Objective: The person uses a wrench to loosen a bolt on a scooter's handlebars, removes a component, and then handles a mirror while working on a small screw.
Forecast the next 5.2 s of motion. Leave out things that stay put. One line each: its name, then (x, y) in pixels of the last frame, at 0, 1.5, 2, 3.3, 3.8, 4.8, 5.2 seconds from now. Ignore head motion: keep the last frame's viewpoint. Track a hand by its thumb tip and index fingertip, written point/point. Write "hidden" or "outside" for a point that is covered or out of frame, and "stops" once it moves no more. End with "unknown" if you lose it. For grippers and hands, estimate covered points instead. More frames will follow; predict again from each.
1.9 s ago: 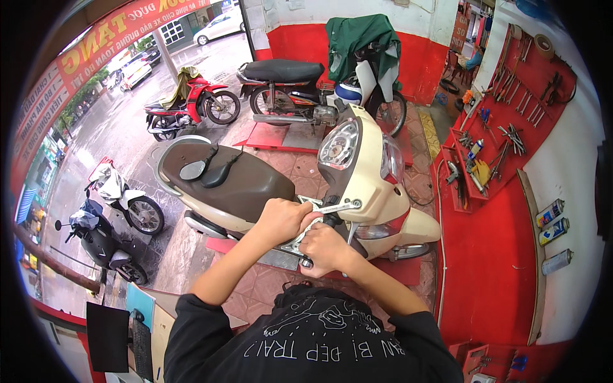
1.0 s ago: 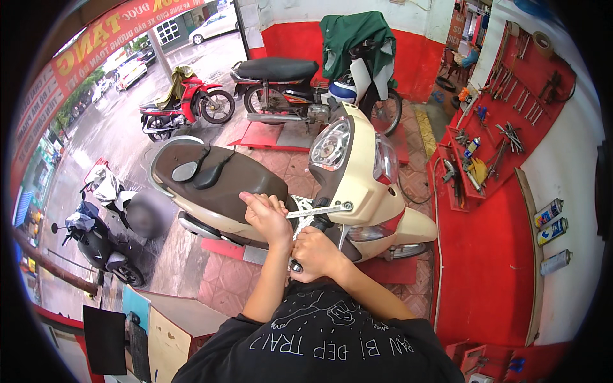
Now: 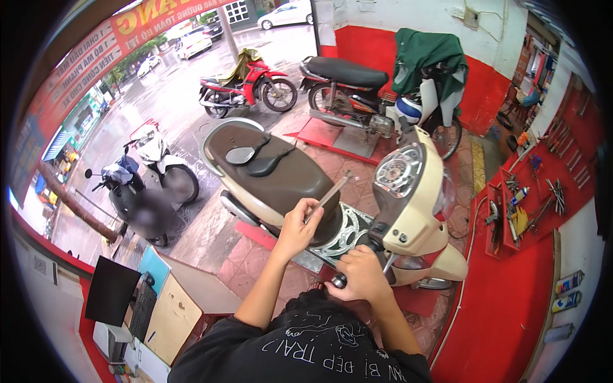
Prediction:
silver combination wrench: (329, 194) (255, 157) stops
black rear-view mirror with stem: (265, 165) (265, 165) (280, 179) (294, 145) (276, 142) (295, 160) (265, 141)
black rear-view mirror with stem: (244, 153) (244, 153) (244, 153) (244, 153) (244, 153) (251, 155) (256, 158)
left hand: (319, 209)/(316, 207) (264, 163)/(264, 164) (223, 167)/(222, 167) (274, 179)/(272, 186) (261, 173)/(260, 187) (253, 169)/(248, 149) (259, 173)/(251, 150)
right hand: (330, 285)/(344, 273) (280, 201)/(285, 203) (295, 160)/(302, 169) (286, 166)/(284, 151) (289, 148)/(280, 148) (294, 169)/(304, 177) (264, 143)/(265, 142)

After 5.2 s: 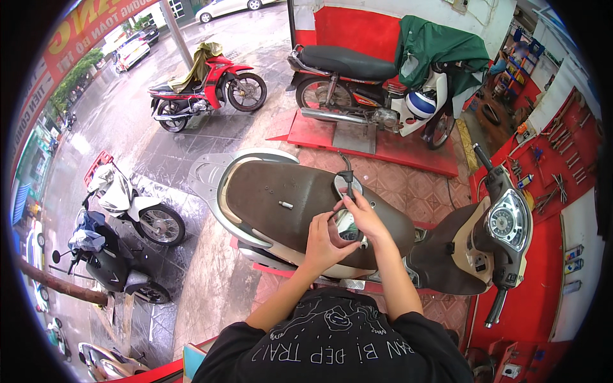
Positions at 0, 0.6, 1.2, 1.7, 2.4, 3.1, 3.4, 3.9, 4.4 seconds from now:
black rear-view mirror with stem: (348, 223) (388, 253) (376, 255) (374, 260) (381, 263) (384, 243) (384, 246) (393, 276) (397, 280)
small metal nut: hidden hidden hidden (268, 191) (327, 214) (344, 225) (345, 232) (349, 235) (351, 238)
left hand: (355, 242)/(334, 212) (342, 227)/(346, 215) (322, 229)/(324, 216) (266, 191)/(269, 183) (321, 220)/(326, 209) (340, 228)/(342, 220) (340, 235)/(344, 225) (343, 242)/(348, 232) (344, 243)/(351, 230)
right hand: (345, 197)/(338, 191) (368, 240)/(356, 239) (358, 238)/(356, 236) (360, 234)/(364, 241) (373, 236)/(380, 245) (380, 248)/(394, 249) (382, 250)/(395, 252) (382, 256)/(393, 261) (386, 257)/(397, 262)

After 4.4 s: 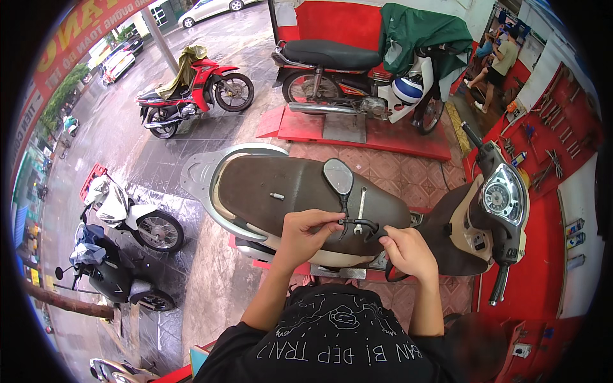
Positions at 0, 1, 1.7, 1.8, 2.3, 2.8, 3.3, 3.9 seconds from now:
black rear-view mirror with stem: (392, 260) (393, 260) (397, 263) (396, 264) (394, 264) (395, 270) (382, 237) (400, 266)
left hand: (335, 226)/(341, 213) (342, 224)/(343, 217) (342, 226)/(345, 219) (342, 226)/(345, 219) (346, 218)/(342, 222) (347, 227)/(347, 218) (347, 216)/(343, 222) (347, 223)/(343, 215)

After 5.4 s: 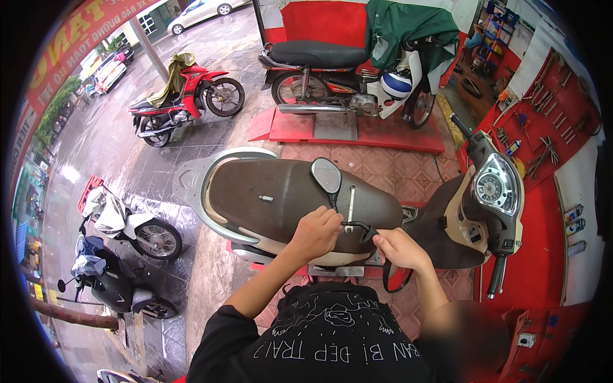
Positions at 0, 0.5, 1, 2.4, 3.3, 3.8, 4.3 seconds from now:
black rear-view mirror with stem: (394, 268) (375, 233) (394, 266) (393, 271) stops
left hand: (338, 226)/(339, 221) (339, 219)/(334, 237) (343, 230)/(342, 226) (344, 233)/(346, 219) (342, 237)/(344, 227) (342, 235)/(344, 221) (344, 236)/(343, 221)
right hand: (372, 238)/(380, 248) (373, 238)/(388, 235) (376, 242)/(386, 248) (377, 244)/(383, 250) (375, 245)/(380, 253) stops

